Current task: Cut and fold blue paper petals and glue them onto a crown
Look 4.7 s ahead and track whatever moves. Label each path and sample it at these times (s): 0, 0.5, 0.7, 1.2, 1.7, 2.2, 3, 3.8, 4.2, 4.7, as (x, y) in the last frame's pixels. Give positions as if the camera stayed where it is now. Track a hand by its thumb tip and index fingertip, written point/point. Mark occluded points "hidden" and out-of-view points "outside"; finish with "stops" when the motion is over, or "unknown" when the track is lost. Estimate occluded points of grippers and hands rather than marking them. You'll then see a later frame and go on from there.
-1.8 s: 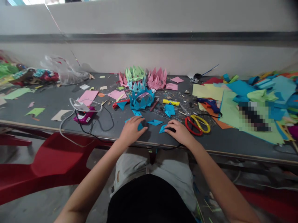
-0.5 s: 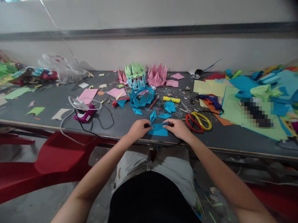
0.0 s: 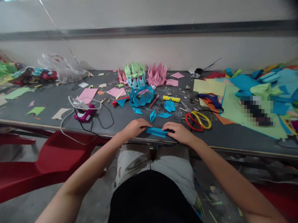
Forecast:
left hand: (147, 127)/(152, 127) (147, 130)/(152, 131) (146, 130)/(152, 131) (145, 130)/(152, 132) (145, 130)/(151, 132) (145, 131)/(151, 132) (150, 139)/(156, 132) (148, 141)/(151, 130) (147, 139)/(147, 128) (147, 139)/(149, 137)
right hand: (168, 131)/(161, 132) (167, 133)/(159, 135) (166, 134)/(158, 136) (166, 136)/(158, 136) (166, 136)/(158, 137) (165, 136)/(159, 136) (165, 138)/(159, 138) (157, 131)/(152, 128) (159, 134)/(156, 128) (178, 126)/(177, 121)

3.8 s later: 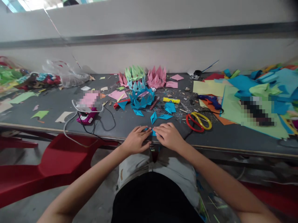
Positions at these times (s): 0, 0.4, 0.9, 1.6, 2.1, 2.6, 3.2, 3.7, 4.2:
blue paper sheet: (153, 133) (154, 132) (157, 137) (158, 127) (162, 121) (160, 127) (158, 117) (151, 108) (153, 109)
red and yellow scissors: (197, 120) (197, 120) (197, 120) (193, 119) (190, 112) (183, 120) (187, 123) (174, 140) (171, 139)
left hand: (150, 142)/(152, 131) (148, 140)/(149, 129) (149, 140)/(150, 138) (151, 122)/(149, 119) (154, 122)/(157, 122) (153, 123)/(157, 124) (161, 127)/(162, 119) (158, 119)/(158, 113) (158, 120)/(159, 114)
right hand: (158, 132)/(153, 129) (160, 135)/(157, 129) (179, 126)/(177, 122) (190, 120)/(196, 120) (181, 120)/(185, 118) (165, 129)/(172, 123) (173, 128)/(174, 124) (173, 150)/(166, 144) (168, 148)/(164, 144)

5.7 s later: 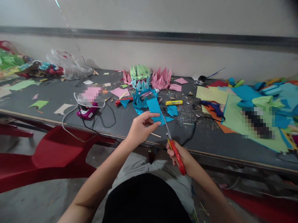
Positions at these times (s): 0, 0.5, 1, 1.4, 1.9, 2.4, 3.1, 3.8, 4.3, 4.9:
blue paper sheet: (156, 111) (156, 112) (157, 114) (157, 116) (161, 118) (161, 118) (147, 119) (158, 126) (161, 130) (161, 136)
red and yellow scissors: (171, 142) (172, 142) (181, 137) (185, 123) (189, 125) stops
thin wooden stick: (149, 133) (149, 133) (149, 133) (149, 133) (149, 133) (149, 133) (142, 129) (135, 125) stops
left hand: (161, 123)/(161, 116) (162, 125)/(161, 118) (162, 125)/(162, 119) (159, 121)/(161, 120) (165, 124)/(166, 122) (166, 126)/(167, 124) (151, 132)/(152, 122) (159, 128)/(157, 127) (164, 130)/(160, 126) (155, 128)/(153, 131)
right hand: (167, 150)/(166, 149) (167, 149)/(166, 149) (175, 140)/(173, 138) (182, 125)/(187, 121) (174, 127)/(174, 125) (166, 133)/(162, 133) (205, 150)/(207, 153) (169, 129)/(166, 129) (161, 132)/(161, 134) (164, 129)/(165, 131)

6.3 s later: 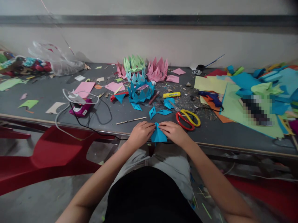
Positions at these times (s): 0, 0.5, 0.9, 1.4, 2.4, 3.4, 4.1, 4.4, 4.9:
left hand: (155, 130)/(156, 127) (155, 130)/(156, 127) (155, 130)/(156, 128) (155, 131)/(156, 128) (157, 134)/(158, 126) (155, 142)/(154, 133) (155, 143)/(155, 132) (162, 141)/(156, 130) (152, 126)/(156, 123)
right hand: (161, 129)/(155, 128) (161, 129)/(157, 129) (162, 129)/(157, 130) (162, 129)/(157, 131) (160, 131)/(160, 131) (160, 126)/(156, 123) (166, 134)/(163, 130) (163, 135)/(163, 128) (161, 124)/(158, 120)

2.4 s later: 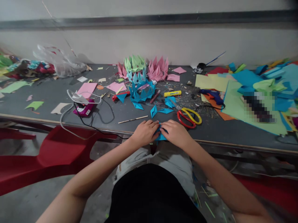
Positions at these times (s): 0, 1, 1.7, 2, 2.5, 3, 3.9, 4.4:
blue paper sheet: (161, 133) (160, 131) (160, 131) (160, 131) (162, 128) (162, 122) (162, 127) (161, 128)
left hand: (159, 132)/(160, 125) (156, 140)/(156, 131) (156, 141)/(156, 130) (164, 138)/(158, 128) (153, 125)/(157, 121) (160, 122)/(156, 115) (155, 122)/(153, 123) (157, 124)/(157, 123)
right hand: (161, 129)/(161, 129) (161, 125)/(157, 121) (167, 132)/(165, 128) (164, 133)/(164, 126) (162, 122)/(160, 118) (165, 125)/(170, 127) (164, 120)/(165, 121) (164, 123)/(161, 122)

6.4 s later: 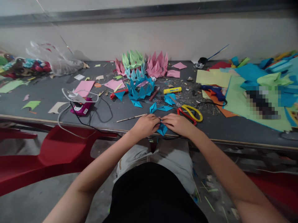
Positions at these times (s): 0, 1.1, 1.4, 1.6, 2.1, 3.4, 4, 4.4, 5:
left hand: (159, 125)/(160, 122) (154, 132)/(156, 125) (154, 124)/(156, 121) (158, 120)/(160, 115) (155, 124)/(157, 120) (151, 126)/(156, 126) (153, 136)/(160, 129) (155, 140)/(159, 129) (155, 126)/(159, 123)
right hand: (164, 123)/(159, 124) (162, 120)/(157, 118) (165, 119)/(161, 112) (166, 128)/(168, 122) (165, 122)/(163, 118) (169, 130)/(160, 129) (169, 131)/(160, 130) (168, 135)/(161, 130) (160, 129)/(158, 125)

